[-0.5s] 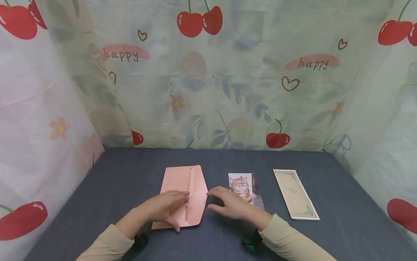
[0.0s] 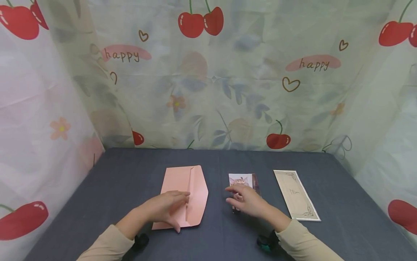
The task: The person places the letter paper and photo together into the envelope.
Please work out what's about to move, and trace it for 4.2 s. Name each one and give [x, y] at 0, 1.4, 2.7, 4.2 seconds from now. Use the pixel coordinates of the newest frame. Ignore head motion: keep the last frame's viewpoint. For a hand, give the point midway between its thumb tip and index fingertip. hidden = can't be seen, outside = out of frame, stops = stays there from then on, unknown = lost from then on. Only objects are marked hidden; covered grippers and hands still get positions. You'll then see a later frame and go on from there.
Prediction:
cat photo: [246, 192] [246, 192] [247, 190] [234, 188]
right hand: [226, 193] [258, 191] [259, 187] [246, 182]

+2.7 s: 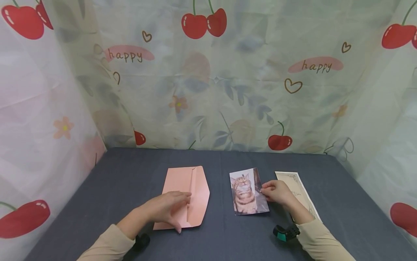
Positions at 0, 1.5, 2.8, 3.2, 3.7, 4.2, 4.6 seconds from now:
cat photo: [248, 191] [235, 189] [219, 192] [215, 192] [211, 193] [207, 193] [205, 193]
right hand: [260, 188] [248, 183] [232, 186] [228, 186] [224, 187] [220, 187] [217, 188]

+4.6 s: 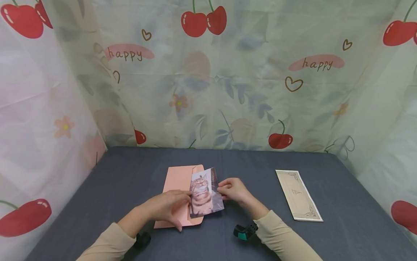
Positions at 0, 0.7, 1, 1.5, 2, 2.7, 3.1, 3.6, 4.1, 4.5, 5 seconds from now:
cat photo: [205, 192] [200, 191] [198, 191] [197, 190] [197, 191] [196, 191] [195, 191] stops
right hand: [218, 186] [213, 186] [211, 186] [208, 186] [206, 184] [204, 184] [203, 184] [200, 185] [199, 185] [197, 186] [195, 187]

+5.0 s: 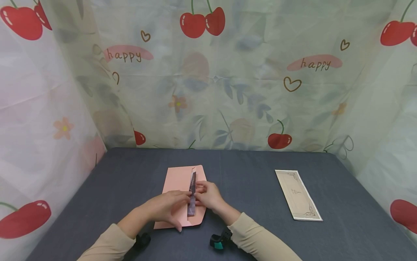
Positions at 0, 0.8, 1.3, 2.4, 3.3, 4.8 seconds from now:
right hand: [195, 187] [193, 187] [192, 187] [195, 188] [222, 183] [303, 185]

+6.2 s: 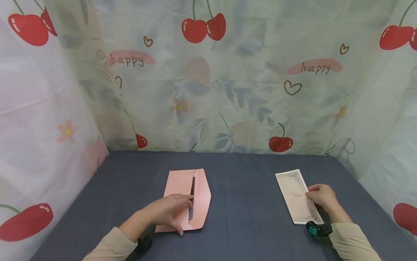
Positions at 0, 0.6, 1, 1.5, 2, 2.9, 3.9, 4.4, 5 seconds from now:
folded cream letter paper: [298, 196] [295, 193] [290, 191] [281, 188] [273, 188] [257, 188] [247, 190] [240, 192] [233, 194]
right hand: [305, 190] [302, 185] [296, 181] [287, 178] [279, 177] [263, 178] [254, 179] [248, 181] [241, 182]

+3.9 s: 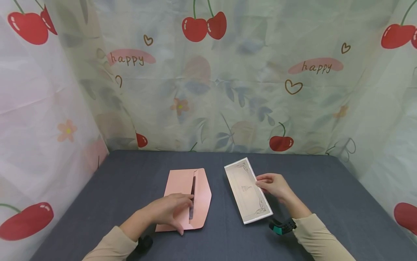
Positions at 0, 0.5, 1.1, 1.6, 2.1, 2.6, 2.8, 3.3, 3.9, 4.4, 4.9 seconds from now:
folded cream letter paper: [248, 190] [241, 191] [233, 193] [228, 194] [223, 195] [220, 194] [217, 194] [213, 194] [213, 194] [211, 193] [209, 192]
right hand: [255, 179] [248, 180] [241, 182] [236, 182] [231, 183] [227, 183] [225, 183] [221, 183] [221, 183] [219, 182] [217, 182]

